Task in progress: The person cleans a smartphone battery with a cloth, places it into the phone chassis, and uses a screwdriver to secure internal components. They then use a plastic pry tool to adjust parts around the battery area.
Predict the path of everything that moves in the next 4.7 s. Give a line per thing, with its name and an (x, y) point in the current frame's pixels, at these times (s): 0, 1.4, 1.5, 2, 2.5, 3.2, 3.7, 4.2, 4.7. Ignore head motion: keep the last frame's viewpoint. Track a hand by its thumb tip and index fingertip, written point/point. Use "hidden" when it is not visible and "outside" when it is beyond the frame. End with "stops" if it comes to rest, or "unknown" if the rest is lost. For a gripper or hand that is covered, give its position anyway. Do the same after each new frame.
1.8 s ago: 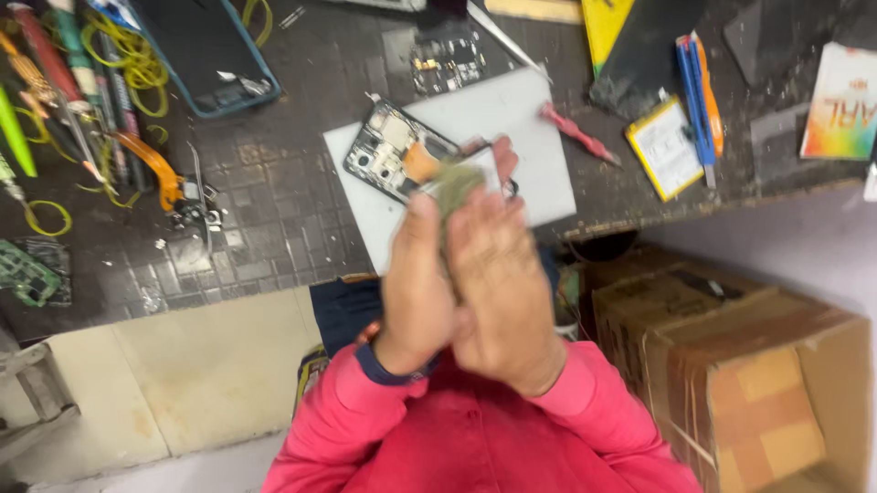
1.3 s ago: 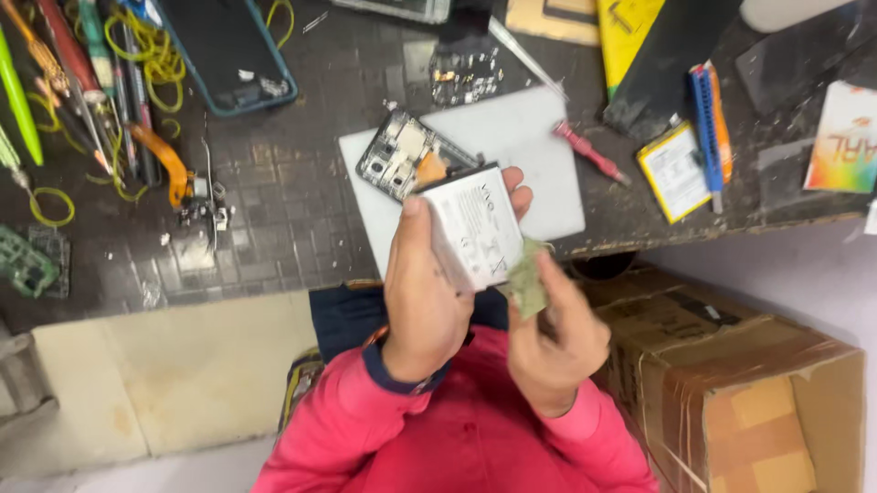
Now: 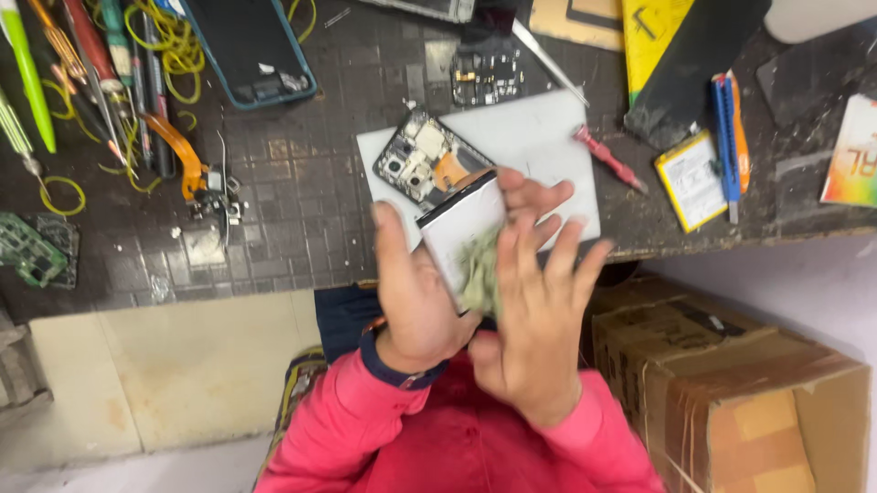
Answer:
white Vivo battery: (463, 240) (453, 232) (460, 226) (436, 250) (332, 221) (329, 202) (342, 206) (335, 201) (305, 228)
olive green cleaning cloth: (481, 271) (489, 253) (471, 271) (474, 261) (461, 293) (555, 282) (571, 289) (595, 284) (618, 280)
left hand: (367, 192)/(511, 169) (376, 173)/(484, 180) (387, 168)/(485, 183) (389, 175)/(461, 188) (388, 216)/(336, 182) (362, 207)/(281, 154) (361, 213)/(294, 154) (364, 209)/(292, 155) (347, 216)/(250, 161)
right hand: (472, 330)/(514, 227) (490, 282)/(491, 288) (476, 295)/(474, 299) (482, 271)/(487, 277) (483, 301)/(501, 310) (582, 297)/(617, 296) (599, 299)/(629, 298) (627, 295)/(653, 300) (657, 293)/(656, 281)

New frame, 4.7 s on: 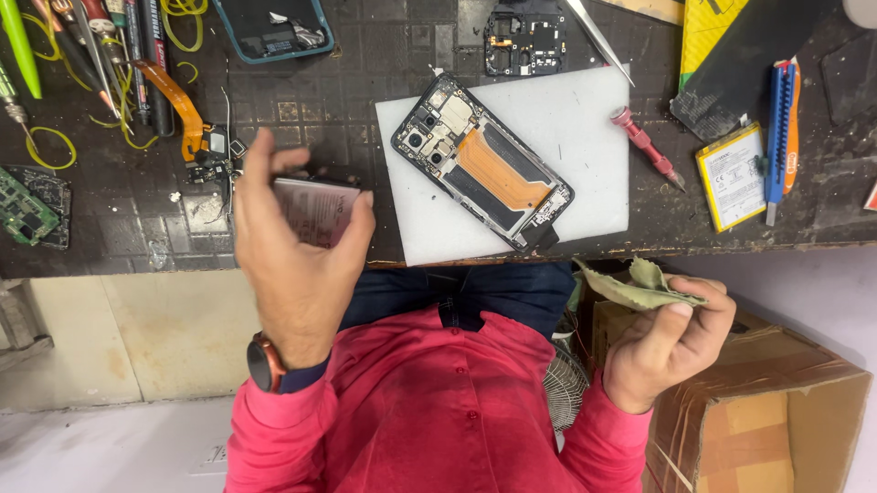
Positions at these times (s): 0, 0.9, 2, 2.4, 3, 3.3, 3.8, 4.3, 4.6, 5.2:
white Vivo battery: (314, 210) (489, 296) (491, 176) (485, 177) (482, 173) (484, 174) (481, 175) (485, 175) stops
olive green cleaning cloth: (636, 288) (562, 336) (547, 229) (541, 188) (517, 205) (539, 196) (539, 201) (535, 216) (549, 189) (538, 223)
open smartphone chassis: (482, 163) (482, 163) (461, 164) (458, 165) (455, 163) (456, 162) (452, 162) (456, 162) stops
left hand: (360, 199)/(258, 131) (520, 308)/(485, 258) (455, 222)/(445, 191) (454, 223)/(444, 193) (455, 223)/(448, 194) (457, 224)/(450, 194) (457, 223)/(449, 194) (456, 225)/(461, 184) (455, 228)/(467, 184) (457, 229)/(469, 185)
right hand: (676, 306)/(677, 293) (524, 318)/(539, 304) (528, 163)/(531, 162) (498, 184)/(524, 157) (495, 194)/(509, 139) (508, 184)/(527, 156) (508, 185)/(518, 160) (510, 191)/(515, 173) (516, 202)/(513, 170) (521, 199)/(520, 175)

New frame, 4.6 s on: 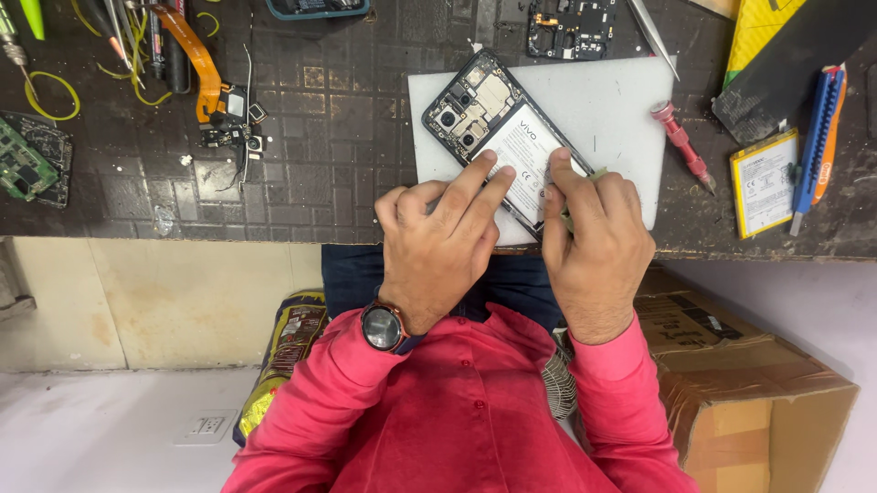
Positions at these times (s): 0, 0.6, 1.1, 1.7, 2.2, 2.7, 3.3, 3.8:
white Vivo battery: (528, 160) (529, 162) (531, 159) (527, 159) (528, 165) (593, 247) hidden hidden
olive green cleaning cloth: (592, 181) (575, 216) (592, 202) (579, 185) (596, 202) (656, 287) (698, 356) (682, 380)
open smartphone chassis: (508, 144) (510, 146) (512, 144) (501, 136) (501, 139) (557, 210) (595, 390) (605, 436)
left hand: (484, 213)/(506, 168) (487, 215)/(509, 169) (485, 206)/(488, 171) (480, 198)/(474, 158) (492, 185)/(461, 113) (532, 276)/(538, 228) (560, 394)/(558, 428) (471, 383)/(430, 367)
right hand: (554, 191)/(556, 157) (559, 189)/(563, 163) (532, 217)/(605, 139) (510, 214)/(589, 136) (526, 210)/(592, 173) (562, 284)/(640, 253) (585, 358)/(680, 339) (569, 372)/(669, 363)

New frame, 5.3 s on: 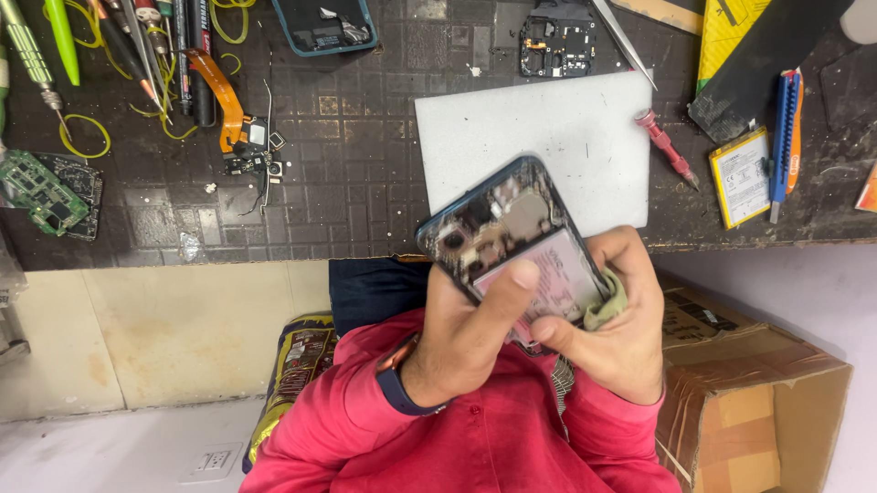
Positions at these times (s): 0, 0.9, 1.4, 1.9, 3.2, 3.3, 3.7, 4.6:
white Vivo battery: (548, 283) (499, 218) (527, 209) (514, 186) (551, 168) stops
olive green cleaning cloth: (608, 303) (661, 163) (661, 163) (695, 143) (787, 91) stops
open smartphone chassis: (518, 256) (470, 190) (503, 185) (485, 177) (493, 166) stops
red precision screwdriver: (667, 148) (667, 148) (667, 148) (667, 148) (667, 148) (667, 148) (667, 148) (718, 158)
left hand: (526, 271)/(538, 232) (475, 194)/(505, 145) (510, 202)/(503, 169) (496, 200)/(477, 162) (533, 238)/(541, 192) (532, 240)/(541, 196) (533, 237)/(533, 197) (538, 265)/(534, 226)
right hand: (540, 325)/(584, 270) (569, 254)/(607, 212) (561, 247)/(565, 218) (694, 169)/(707, 162) (573, 211)/(572, 198) (573, 214)/(573, 201) (550, 207)/(550, 194) (684, 171)/(689, 152)

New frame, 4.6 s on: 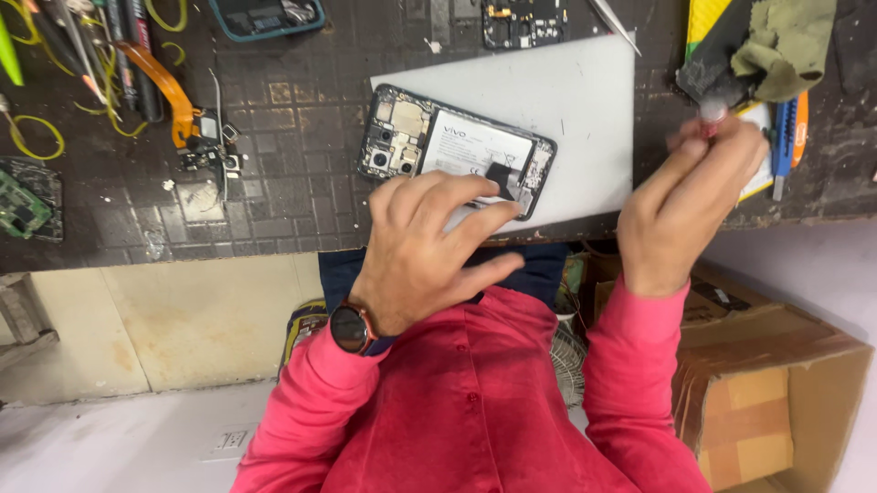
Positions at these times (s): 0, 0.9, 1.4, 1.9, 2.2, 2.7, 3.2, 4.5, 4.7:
open smartphone chassis: (458, 152) (492, 153) (484, 154) stops
red precision screwdriver: (707, 123) (563, 148) (554, 147) (706, 148) (678, 142) (646, 157) (596, 179) (600, 160) (603, 158)
white foam mat: (507, 134) (496, 166) (503, 153) stops
left hand: (509, 251)/(498, 210) (401, 249)/(418, 232) (439, 243)/(423, 235) (507, 222)/(519, 190) (533, 212)/(551, 170) stops
right hand: (671, 140)/(676, 118) (554, 204)/(562, 105) (548, 205)/(549, 102) (662, 133)/(684, 115) (629, 142)/(699, 116) (595, 150)/(683, 137) (574, 168)/(593, 168) (591, 173)/(669, 167) (615, 163)/(676, 160)

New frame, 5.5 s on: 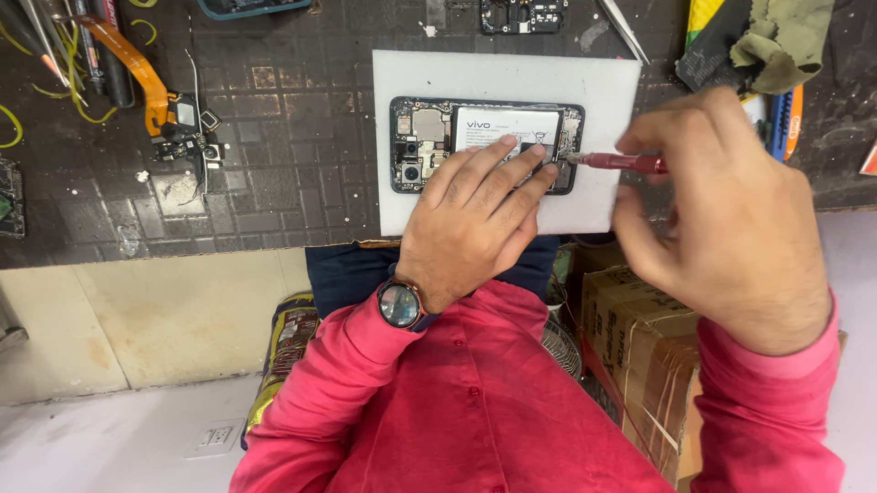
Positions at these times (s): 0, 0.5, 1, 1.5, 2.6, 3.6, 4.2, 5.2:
open smartphone chassis: (486, 145) (486, 148) (486, 146) (485, 148) (539, 148) (539, 148) (491, 142) (502, 139)
red precision screwdriver: (626, 162) (622, 164) (600, 164) (616, 168) (696, 138) (666, 167) (632, 176) (641, 174)
left hand: (530, 210)/(548, 170) (530, 207)/(548, 170) (531, 208)/(547, 169) (532, 205)/(548, 168) (523, 131)/(518, 115) (425, 2)/outside (517, 143)/(512, 107) (519, 141)/(516, 89)
right hand: (625, 182)/(644, 139) (610, 183)/(642, 125) (618, 165)/(630, 147) (627, 172)/(631, 144) (703, 135)/(762, 120) (617, 151)/(723, 145) (612, 166)/(673, 149) (650, 176)/(651, 154)

